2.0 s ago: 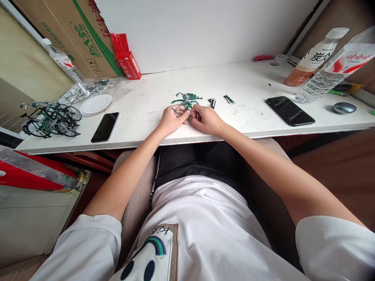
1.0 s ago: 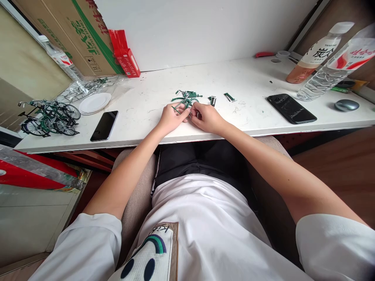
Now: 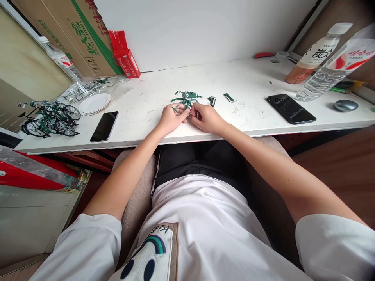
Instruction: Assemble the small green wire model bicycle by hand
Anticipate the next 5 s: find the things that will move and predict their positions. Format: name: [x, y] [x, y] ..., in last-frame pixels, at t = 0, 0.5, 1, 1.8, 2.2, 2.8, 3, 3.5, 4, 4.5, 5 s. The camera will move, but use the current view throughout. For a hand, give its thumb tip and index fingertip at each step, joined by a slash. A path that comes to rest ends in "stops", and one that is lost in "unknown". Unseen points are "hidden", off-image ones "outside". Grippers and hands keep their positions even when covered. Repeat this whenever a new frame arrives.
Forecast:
right hand: [192, 118]/[195, 117] [191, 119]/[197, 117] [191, 118]/[197, 116] [192, 117]/[197, 117] [191, 118]/[197, 117] [190, 114]/[197, 111] [193, 105]/[203, 107] [193, 102]/[208, 111] [201, 93]/[196, 102] [196, 99]/[193, 106] unknown

